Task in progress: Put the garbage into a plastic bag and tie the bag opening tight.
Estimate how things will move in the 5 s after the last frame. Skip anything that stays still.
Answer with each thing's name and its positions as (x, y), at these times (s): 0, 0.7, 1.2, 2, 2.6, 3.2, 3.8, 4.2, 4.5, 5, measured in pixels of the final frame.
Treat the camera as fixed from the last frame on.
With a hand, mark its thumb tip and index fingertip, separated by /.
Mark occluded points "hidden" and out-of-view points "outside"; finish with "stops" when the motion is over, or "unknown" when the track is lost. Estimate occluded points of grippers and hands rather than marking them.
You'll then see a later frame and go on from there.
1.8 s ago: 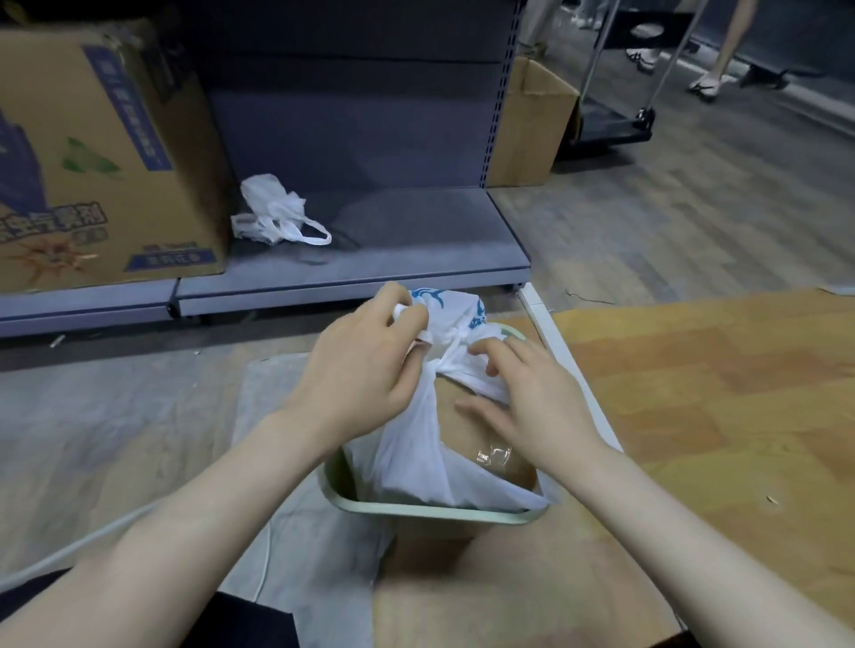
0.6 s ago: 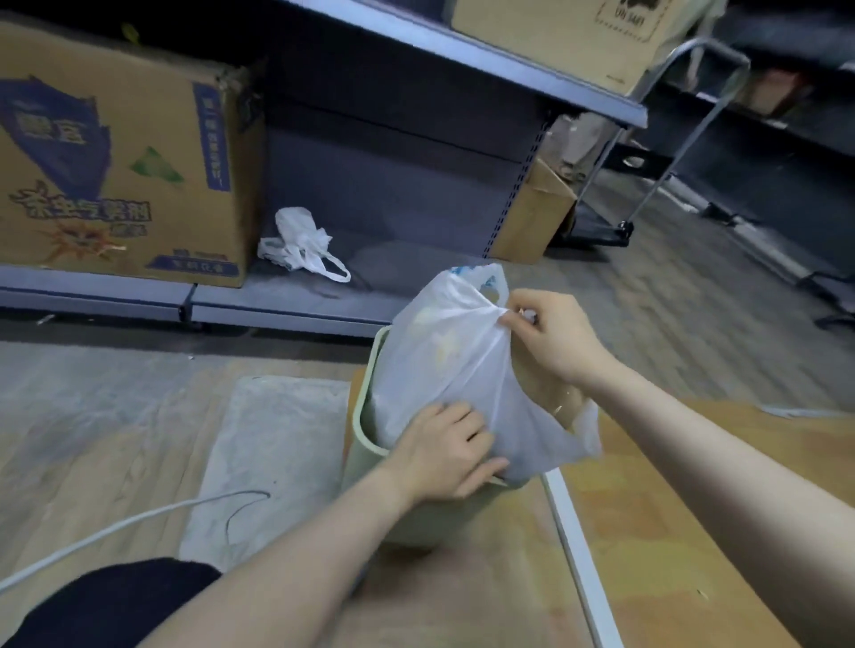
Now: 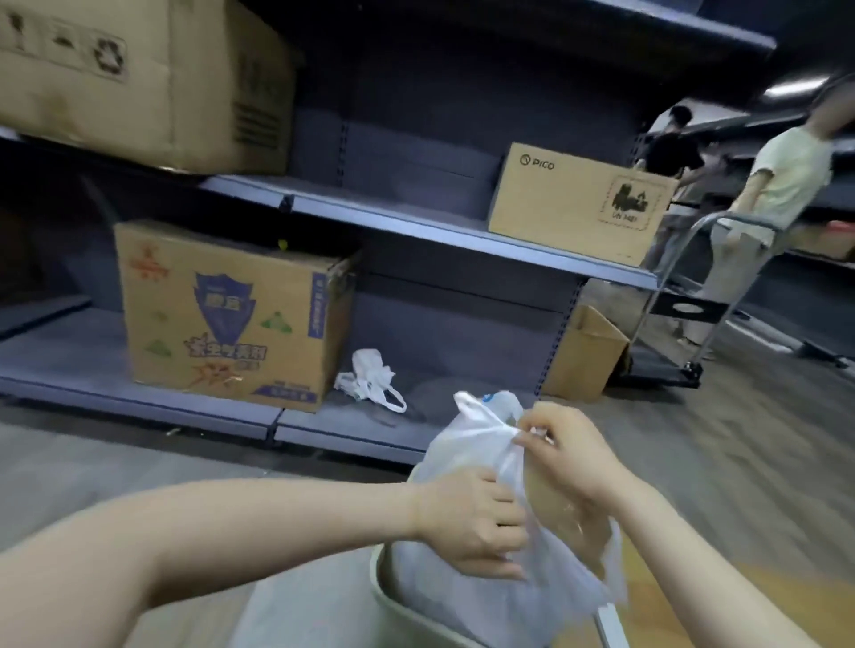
filled white plastic garbage bag: (501, 534) (501, 511) (503, 522) (499, 546) (495, 528) (496, 514) (493, 496) (502, 505) (497, 508) (493, 510)
light green trash can: (427, 621) outside stops
left hand: (540, 558)/(498, 535) (396, 586)/(373, 577) (493, 399)/(510, 383) (430, 416)/(402, 406) (398, 391)/(427, 396) (464, 386)/(446, 395) (473, 389)/(434, 401) (489, 380)/(453, 404) (500, 374)/(486, 410) (491, 364)/(518, 411)
right hand: (511, 430)/(526, 450) (502, 410)/(512, 424) (512, 409)/(517, 417) (581, 467)/(632, 498) (584, 460)/(577, 465) (522, 411)/(564, 430) (541, 412)/(568, 439) (558, 393)/(575, 434) (539, 395)/(525, 414) (521, 401)/(510, 408)

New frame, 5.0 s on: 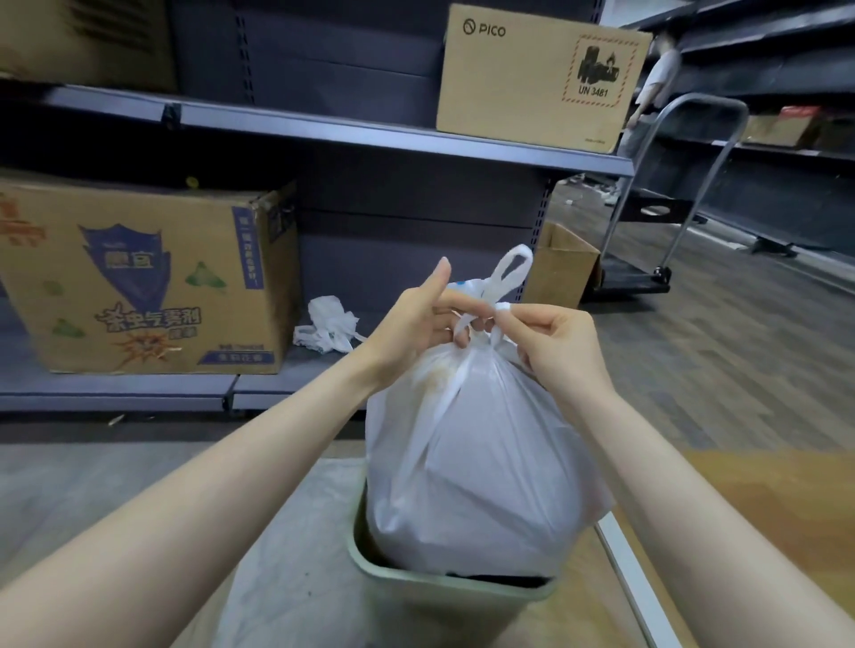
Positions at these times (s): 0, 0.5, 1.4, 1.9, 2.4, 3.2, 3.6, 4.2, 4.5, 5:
filled white plastic garbage bag: (481, 441) (478, 447) (474, 464) (476, 464) (478, 463) (473, 466) (484, 457) (482, 463) (478, 464) (465, 468)
left hand: (457, 267)/(497, 322) (473, 328)/(488, 321) (460, 346)/(461, 322) (454, 355)/(451, 326) (460, 353)/(453, 324) (475, 344)/(461, 329) (475, 355)/(495, 343) (485, 364)/(502, 360) (479, 353)/(490, 361) (449, 356)/(422, 375)
right hand: (499, 310)/(486, 320) (496, 316)/(485, 330) (478, 335)/(471, 319) (470, 343)/(461, 357) (459, 354)/(447, 352) (480, 350)/(508, 363) (497, 344)/(520, 363) (493, 348)/(514, 369) (482, 349)/(500, 362) (533, 350)/(545, 374)

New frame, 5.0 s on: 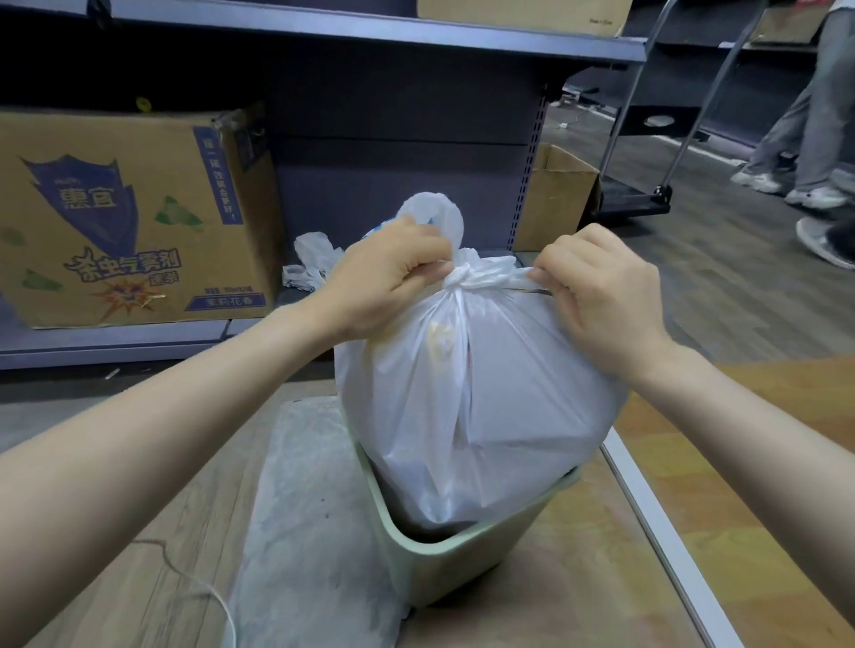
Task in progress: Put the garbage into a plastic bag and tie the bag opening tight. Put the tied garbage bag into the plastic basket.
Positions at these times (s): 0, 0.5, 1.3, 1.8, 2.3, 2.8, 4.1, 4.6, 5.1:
filled white plastic garbage bag: (474, 371) (471, 379) (473, 380) (469, 372) (473, 369) (467, 379) (457, 344) (439, 111) hidden
left hand: (450, 259)/(421, 286) (428, 286)/(399, 305) (431, 289)/(401, 311) (380, 273)/(388, 273) (446, 317)/(434, 313) (435, 295)/(445, 288) (259, 175)/(223, 230) outside unknown
right hand: (542, 246)/(554, 276) (559, 271)/(587, 304) (557, 282)/(589, 308) unknown

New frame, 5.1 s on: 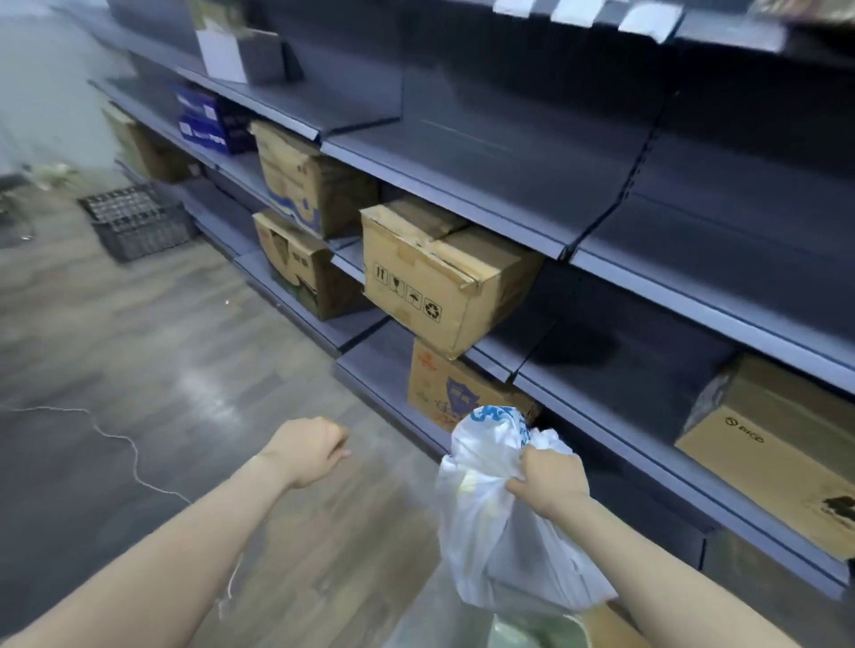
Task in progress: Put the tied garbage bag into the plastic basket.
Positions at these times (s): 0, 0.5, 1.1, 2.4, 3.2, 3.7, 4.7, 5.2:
filled white plastic garbage bag: (514, 518) (333, 374) (239, 255) (90, 137) (44, 105) (28, 83) (36, 74) (54, 93)
left hand: (350, 442)/(335, 441) (156, 354)/(141, 355) (82, 245)/(66, 252) outside outside outside outside (8, 85)/(6, 87)
right hand: (511, 471)/(527, 468) (323, 323)/(341, 316) (209, 216)/(224, 202) (62, 110)/(75, 107) (22, 75)/(35, 76) (17, 63)/(21, 59) (34, 62)/(43, 64) (63, 87)/(73, 92)

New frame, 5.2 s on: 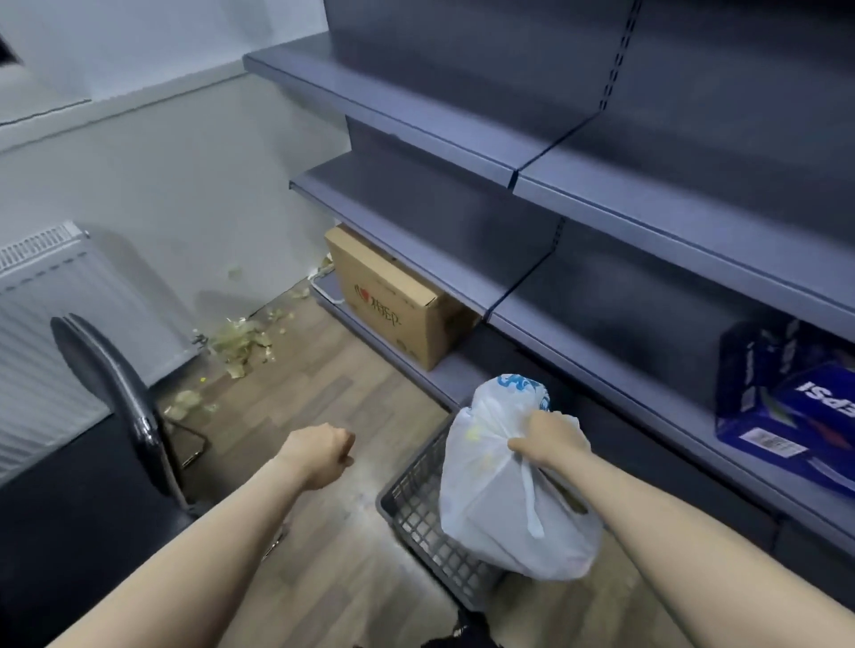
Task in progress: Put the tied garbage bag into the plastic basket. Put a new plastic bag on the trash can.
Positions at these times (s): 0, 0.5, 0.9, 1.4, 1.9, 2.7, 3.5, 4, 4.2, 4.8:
filled white plastic garbage bag: (514, 484) (521, 486) (495, 475) (491, 484) (507, 501) (507, 494) (500, 489) stops
left hand: (349, 452)/(336, 450) (378, 387)/(367, 388) (407, 418)/(399, 420) (432, 461)/(425, 463) (452, 471)/(447, 472) (455, 469)/(450, 467) (487, 465)/(483, 458) (566, 505)/(557, 493) (550, 515)/(548, 501) outside
right hand: (516, 436)/(528, 435) (504, 434)/(523, 434) (487, 442)/(509, 441) (485, 461)/(503, 462) (499, 476)/(515, 477) (504, 470)/(521, 471) (529, 493)/(545, 489) (622, 560)/(645, 558) (662, 639)/(694, 646) outside

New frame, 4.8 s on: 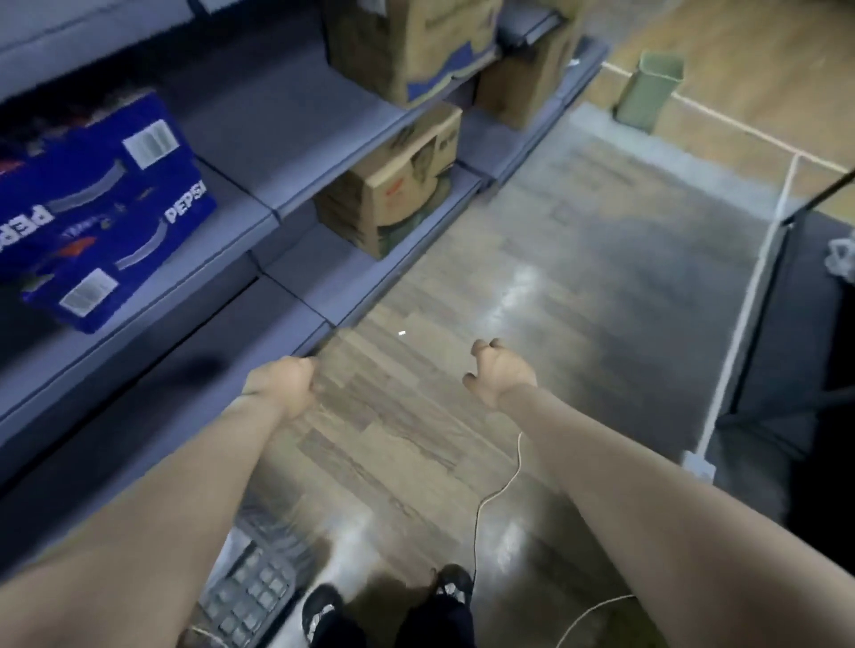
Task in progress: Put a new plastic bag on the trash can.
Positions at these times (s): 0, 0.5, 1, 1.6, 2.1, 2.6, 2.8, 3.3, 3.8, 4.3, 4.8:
left hand: (312, 382)/(305, 379) (453, 247)/(437, 240) (601, 158)/(581, 156) (656, 51)/(637, 47) (738, 5)/(721, 4) outside outside outside outside outside outside
right hand: (465, 373)/(477, 349) (601, 270)/(610, 257) (725, 198)/(727, 192) (779, 64)/(784, 59) (829, 45)/(826, 43) outside outside outside outside outside outside

